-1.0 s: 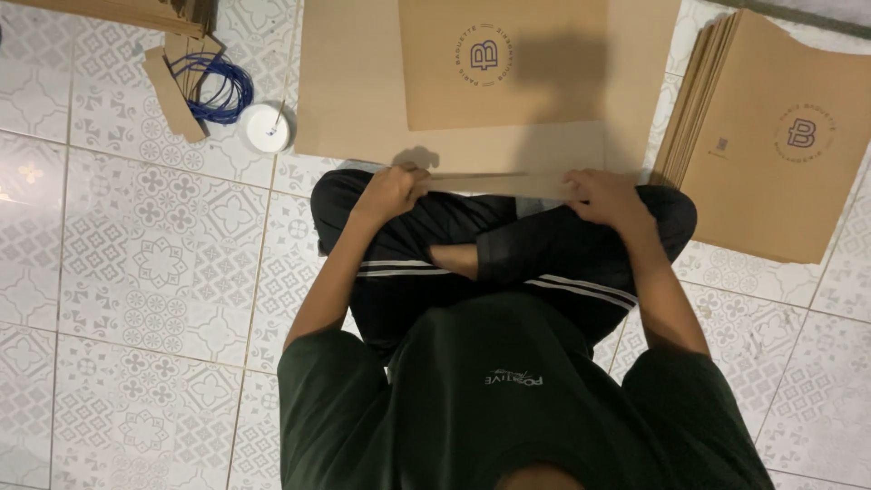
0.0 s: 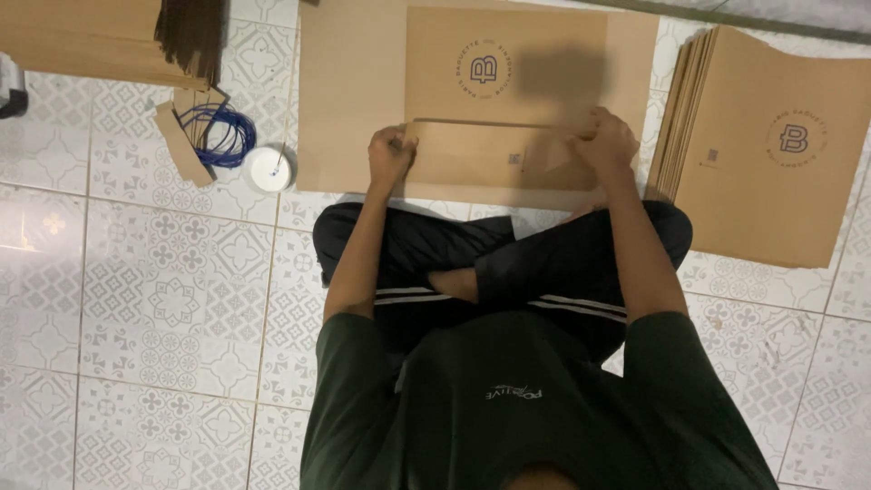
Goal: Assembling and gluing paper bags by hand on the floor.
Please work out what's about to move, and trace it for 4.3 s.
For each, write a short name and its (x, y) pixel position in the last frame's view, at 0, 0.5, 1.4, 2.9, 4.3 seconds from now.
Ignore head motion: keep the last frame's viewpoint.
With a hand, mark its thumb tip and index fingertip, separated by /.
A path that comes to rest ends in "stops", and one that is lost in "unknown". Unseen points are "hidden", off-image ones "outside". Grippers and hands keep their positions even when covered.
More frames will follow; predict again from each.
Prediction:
brown paper bag sheet with blue logo: (505, 102) (512, 89) (511, 73) (488, 94) (477, 102)
left hand: (415, 138)/(404, 134) (419, 113)/(414, 116) (411, 113)/(414, 105) (406, 189)/(406, 174) (418, 206)/(412, 183)
right hand: (572, 138)/(592, 110) (569, 121)/(589, 102) (515, 135)/(518, 95) (564, 161)/(556, 165) (509, 206)/(495, 173)

